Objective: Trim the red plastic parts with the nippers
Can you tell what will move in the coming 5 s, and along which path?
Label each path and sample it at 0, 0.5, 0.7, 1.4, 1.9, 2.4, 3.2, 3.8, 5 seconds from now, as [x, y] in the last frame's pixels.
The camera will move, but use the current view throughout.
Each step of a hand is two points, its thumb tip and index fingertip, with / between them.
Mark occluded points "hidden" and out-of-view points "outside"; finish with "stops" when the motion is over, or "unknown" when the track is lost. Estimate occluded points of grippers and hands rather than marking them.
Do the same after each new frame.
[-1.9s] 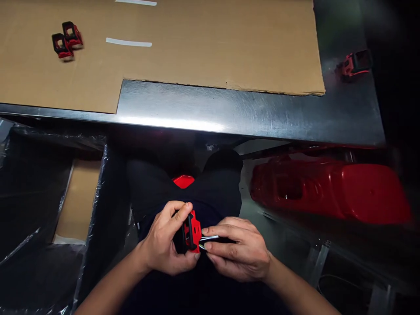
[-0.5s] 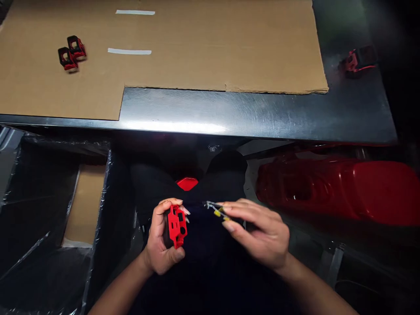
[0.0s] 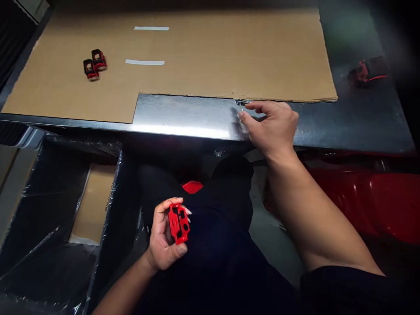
small metal nippers: [244, 108] [220, 221] [217, 242] [211, 247] [210, 252] [207, 234] [239, 108] [238, 108] [200, 238]
red and black plastic part: [178, 223] [189, 231] [198, 236] [193, 239] [192, 237] [188, 231] [164, 216] [170, 212] [183, 234]
left hand: [185, 251]/[174, 204] [198, 263]/[185, 205] [205, 265]/[195, 209] [201, 267]/[191, 212] [201, 269]/[192, 211] [193, 265]/[185, 206] [157, 240]/[161, 196] [167, 239]/[164, 193] [193, 261]/[178, 208]
right hand: [240, 113]/[244, 110] [230, 225]/[223, 225] [221, 253]/[216, 253] [212, 261]/[207, 258] [212, 263]/[206, 261] [215, 243]/[209, 244] [235, 114]/[240, 105] [232, 114]/[241, 107] [199, 249]/[197, 246]

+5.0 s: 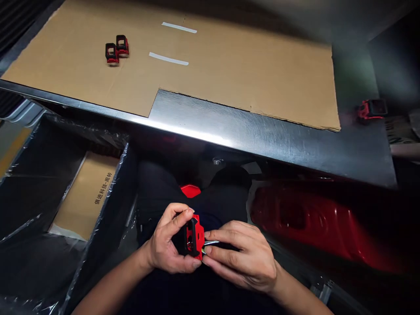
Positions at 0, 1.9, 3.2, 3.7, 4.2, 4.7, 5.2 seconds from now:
small metal nippers: [210, 244] [248, 127] hidden hidden [255, 122] stops
red and black plastic part: [194, 238] [158, 213] [121, 168] hidden hidden hidden hidden
red and black plastic part: hidden hidden hidden hidden [354, 97] [344, 113] [206, 200]
red and black plastic part: hidden hidden hidden hidden [336, 96] [321, 114] [193, 193]
left hand: [200, 268]/[192, 211] [152, 237]/[157, 193] [122, 169]/[120, 168] unknown
right hand: [208, 256]/[207, 253] [243, 132]/[252, 125] unknown

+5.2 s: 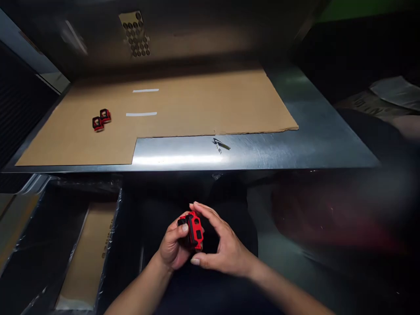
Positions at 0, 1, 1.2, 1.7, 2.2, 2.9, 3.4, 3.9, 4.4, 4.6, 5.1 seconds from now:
red and black plastic part: [195, 231] [201, 247] [199, 248] [200, 245] [193, 238] [192, 242] [193, 248] [196, 243] stops
red and black plastic part: [183, 227] [184, 252] [183, 252] [181, 257] [174, 243] [179, 246] [180, 252] [185, 250] stops
left hand: [188, 225]/[194, 218] [201, 260]/[196, 245] [199, 258]/[194, 241] [192, 258]/[195, 238] [186, 244]/[182, 223] [196, 261]/[181, 221] [196, 262]/[185, 228] [195, 252]/[190, 229] [197, 253]/[188, 227] [200, 260]/[187, 227] [205, 268]/[186, 222]
right hand: [193, 258]/[195, 207] [191, 270]/[197, 226] [202, 273]/[199, 222] [210, 240]/[205, 254] [203, 253]/[200, 250] [196, 256]/[196, 251] [198, 257]/[195, 257] [196, 258]/[196, 237] [202, 250]/[194, 232] [204, 246]/[192, 235] [203, 244]/[196, 240]

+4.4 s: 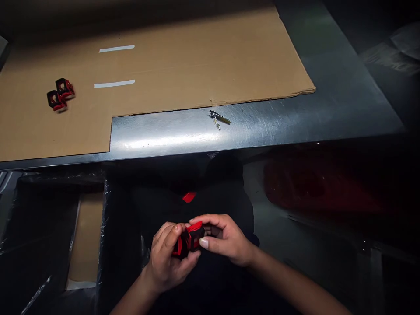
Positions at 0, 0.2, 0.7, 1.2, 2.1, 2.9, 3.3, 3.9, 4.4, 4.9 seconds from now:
small metal nippers: [220, 118] [220, 118] [220, 118] [220, 118] [220, 117] [210, 246] [203, 248] [198, 248] stops
red and black plastic part: [194, 236] [194, 237] [194, 237] [191, 237] [165, 241] [193, 241] [188, 242] stops
red and black plastic part: [178, 246] [178, 245] [180, 243] [177, 240] hidden [177, 241] [172, 243] stops
left hand: [194, 245]/[181, 224] [197, 253]/[180, 223] [203, 261]/[180, 217] [198, 254]/[184, 214] [169, 271]/[161, 215] [199, 268]/[186, 215] [195, 270]/[180, 218] [190, 273]/[176, 218] [191, 273]/[177, 219] [192, 270]/[179, 217]
right hand: [199, 243]/[190, 224] [201, 239]/[188, 227] [201, 237]/[192, 231] [198, 219]/[195, 218] [213, 120]/[222, 115] [211, 262]/[211, 253] [201, 263]/[200, 253] [198, 261]/[197, 252] stops

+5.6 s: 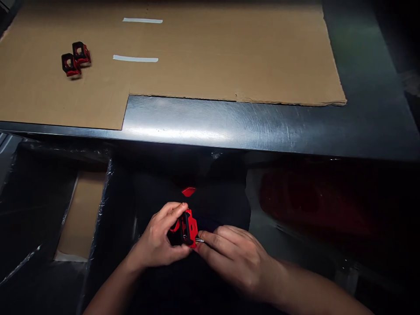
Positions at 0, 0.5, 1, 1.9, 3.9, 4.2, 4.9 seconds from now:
small metal nippers: [199, 240] [223, 182] [252, 112] [258, 105] stops
red and black plastic part: [188, 227] [171, 220] [170, 222] [197, 221] hidden [109, 182] hidden
red and black plastic part: [175, 227] hidden hidden [185, 225] hidden hidden [166, 200]
left hand: [187, 242]/[188, 203] [174, 247]/[169, 198] [176, 250]/[169, 199] [193, 228]/[190, 203] unknown
right hand: [212, 248]/[197, 247] [225, 193]/[230, 196] [247, 116]/[257, 118] [196, 235]/[195, 209] [201, 194]/[205, 195] [201, 192]/[205, 194] [174, 228]/[174, 212]

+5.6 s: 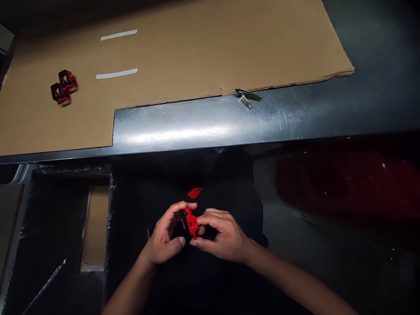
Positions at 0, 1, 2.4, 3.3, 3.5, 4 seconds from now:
red and black plastic part: [189, 224] [192, 235] [188, 233] [190, 231] [190, 232] [197, 236]
left hand: [186, 239]/[187, 204] [191, 242]/[185, 210] [196, 242]/[180, 213] [196, 237]/[170, 227] [195, 232]/[171, 237] [202, 239]/[174, 233]
right hand: [190, 242]/[192, 228] [205, 239]/[193, 237] [193, 242]/[188, 242] [190, 247]/[191, 225] [191, 243]/[189, 225] [201, 235]/[188, 227]

